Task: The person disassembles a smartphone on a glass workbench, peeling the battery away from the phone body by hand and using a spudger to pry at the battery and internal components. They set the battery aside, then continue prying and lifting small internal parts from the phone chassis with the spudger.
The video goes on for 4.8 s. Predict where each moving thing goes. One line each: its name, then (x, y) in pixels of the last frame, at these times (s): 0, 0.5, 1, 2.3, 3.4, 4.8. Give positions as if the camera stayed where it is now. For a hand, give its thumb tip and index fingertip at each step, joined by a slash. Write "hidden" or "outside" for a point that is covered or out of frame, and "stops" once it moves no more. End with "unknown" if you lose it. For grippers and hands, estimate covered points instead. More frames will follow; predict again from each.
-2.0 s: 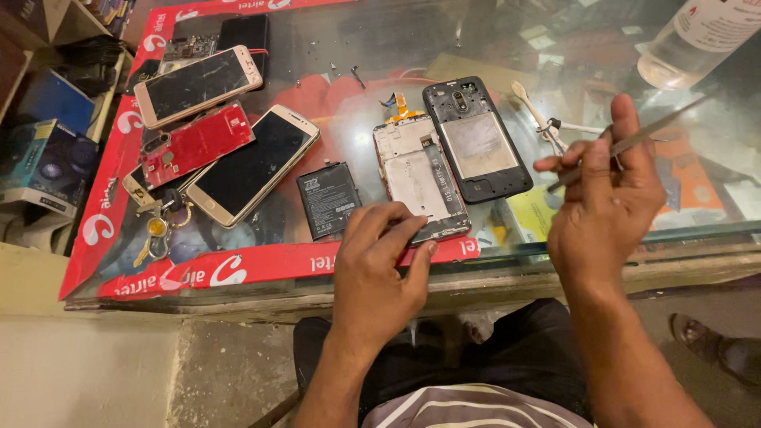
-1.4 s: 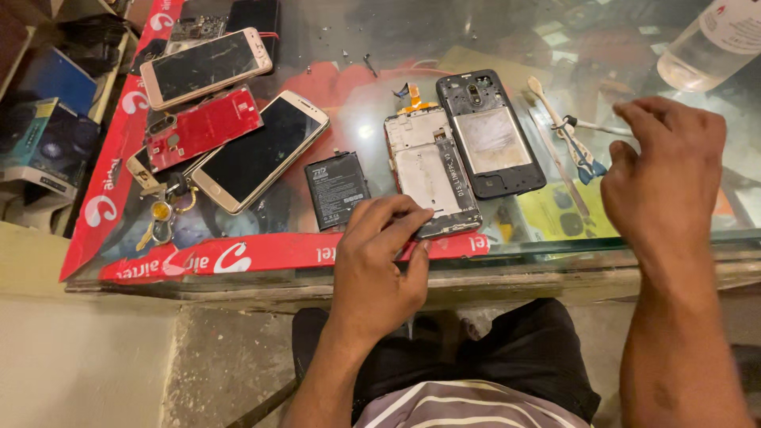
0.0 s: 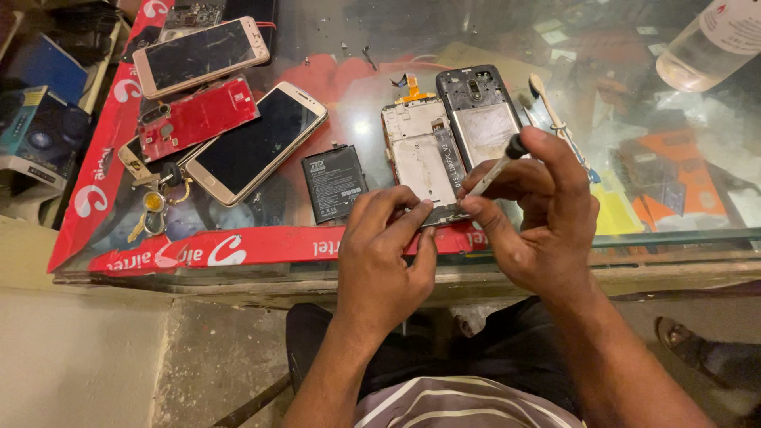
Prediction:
right hand: (463, 203)/(532, 128) (473, 194)/(510, 133) (471, 205)/(518, 147) (490, 204)/(504, 188) (485, 197)/(503, 188) (470, 200)/(537, 132)

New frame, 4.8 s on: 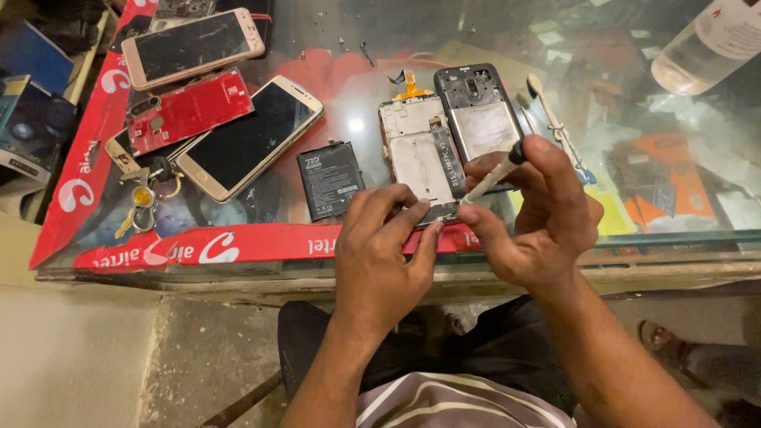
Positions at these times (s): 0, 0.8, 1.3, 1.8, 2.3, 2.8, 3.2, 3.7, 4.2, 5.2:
white screwdriver with black cap: (493, 177) (480, 160) (491, 157) (487, 158) (481, 164) (487, 155) (494, 161) (496, 160) (497, 162) (482, 160)
right hand: (467, 199)/(536, 132) (447, 203)/(525, 104) (461, 194)/(542, 100) (465, 194)/(535, 101) (464, 200)/(527, 114) (466, 192)/(535, 105) (475, 192)/(546, 104) (474, 189)/(547, 108) (474, 191)/(551, 108) (456, 201)/(466, 179)

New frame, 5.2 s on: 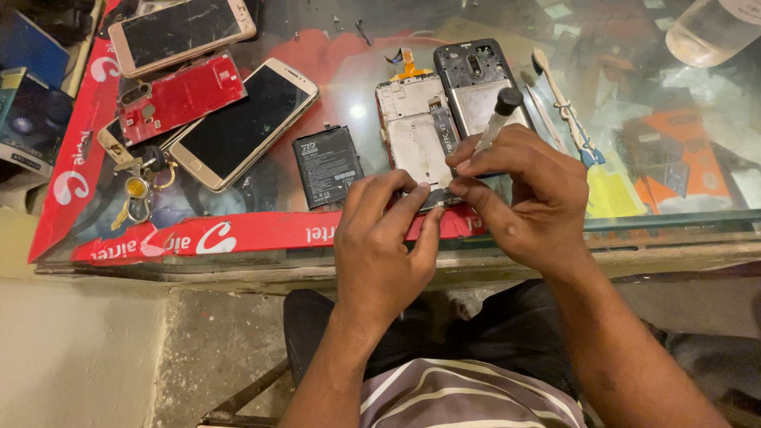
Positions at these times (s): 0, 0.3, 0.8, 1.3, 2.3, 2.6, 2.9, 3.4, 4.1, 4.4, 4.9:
white screwdriver with black cap: (486, 139) (489, 138) (534, 117) (526, 126) (556, 118) (547, 124) (549, 124) (559, 121) (446, 162) (411, 159) (532, 115)
opened phone chassis with silver interior: (419, 141) (419, 141) (422, 142) (423, 143) (422, 143) (423, 143) (428, 152) (427, 155) (423, 151) (414, 142) (430, 154)
small black speaker cover: (440, 197) (440, 197) (440, 197) (440, 197) (440, 197) (448, 197) (451, 195) (449, 193) (372, 149) (373, 150) (378, 151)
left hand: (435, 214)/(424, 188) (436, 214)/(425, 189) (434, 209)/(423, 186) (421, 214)/(417, 187) (437, 213)/(425, 186) (435, 208)/(426, 188) (433, 206)/(422, 195) (430, 198)/(422, 192) (350, 175)/(361, 169) (351, 176)/(360, 172) (358, 178)/(364, 171)
right hand: (459, 183)/(470, 160) (462, 188)/(474, 157) (480, 166)/(506, 137) (482, 156)/(552, 121) (511, 150)/(629, 76) (504, 149)/(617, 71) (504, 150)/(618, 80) (509, 141)/(631, 77) (439, 181)/(445, 165) (420, 176)/(424, 168) (522, 126)/(538, 117)

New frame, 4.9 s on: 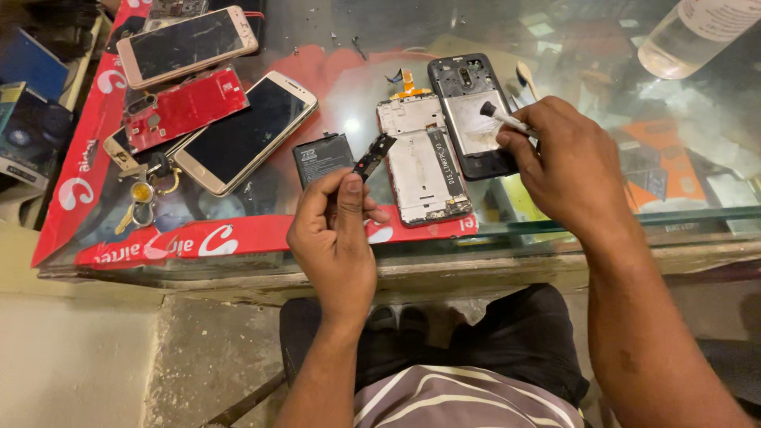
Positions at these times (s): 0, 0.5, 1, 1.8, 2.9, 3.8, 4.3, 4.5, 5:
white screwdriver with black cap: (516, 124) (680, 193) (664, 186) (661, 174) (535, 251) (601, 293) hidden hidden hidden
small black speaker cover: (373, 157) (463, 151) (489, 129) stops
left hand: (355, 182)/(360, 176) (441, 164)/(434, 154) (477, 126)/(473, 115) (438, 221)/(437, 208) (446, 230)/(448, 198) (423, 231)/(420, 202) (288, 398)/(277, 384) (295, 404)/(283, 387) (286, 400)/(274, 387)
right hand: (507, 134)/(521, 126) (703, 151)/(635, 147) (705, 164)/(612, 165) (680, 141)/(612, 154) (484, 219)/(497, 218) (574, 263)/(572, 240) (621, 372)/(612, 386) (615, 373)/(607, 388) (619, 386)/(611, 401)

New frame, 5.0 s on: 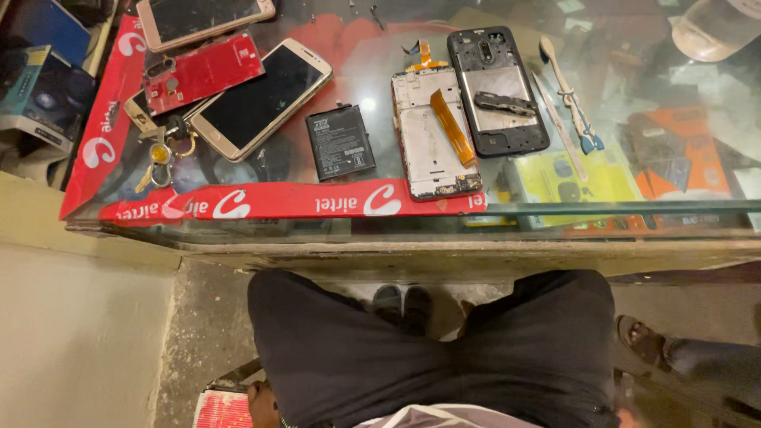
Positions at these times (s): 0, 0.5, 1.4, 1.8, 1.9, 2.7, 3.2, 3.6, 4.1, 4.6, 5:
white screwdriver with black cap: hidden hidden (610, 283) (590, 212) (597, 199) (554, 190) (554, 181) (537, 189) (537, 189) (532, 194) (530, 188)
left hand: (292, 366)/(281, 353) (292, 363)/(281, 350) (418, 223)/(418, 196) (447, 210)/(447, 181) (445, 205)/(445, 183) (444, 185)/(442, 174) (441, 170)/(437, 163) (439, 184)/(435, 175) (437, 176)/(433, 172) (439, 179)/(434, 168) (437, 187)/(444, 173)
right hand: (620, 377)/(610, 391) (611, 368)/(603, 382) (599, 236)/(567, 205) (536, 179)/(524, 178) (537, 177)/(522, 177) (516, 170)/(502, 157) (509, 166)/(500, 148) (495, 180)/(486, 159) (496, 176)/(486, 163) (488, 180)/(479, 166) (484, 176)/(478, 163)

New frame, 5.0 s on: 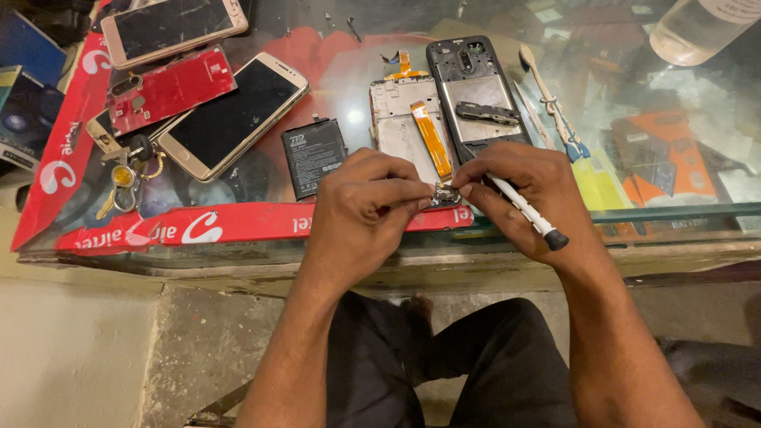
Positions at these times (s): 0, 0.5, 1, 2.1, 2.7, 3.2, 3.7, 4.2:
white screwdriver with black cap: (516, 200) (509, 193) (503, 194) (496, 191) (494, 192) (506, 189) (571, 202) (573, 192)
left hand: (421, 202)/(428, 188) (420, 199)/(424, 187) (418, 183)/(420, 170) (415, 196)/(420, 185) (414, 199)/(420, 188) (416, 198)/(418, 186) (373, 211)/(383, 196) (463, 345)/(440, 313)
right hand: (470, 188)/(462, 175) (466, 184)/(460, 163) (460, 178)/(456, 166) (457, 169)/(458, 160) (458, 170)/(459, 159) (471, 174)/(466, 156) (561, 162)/(552, 161) (567, 163)/(554, 165)

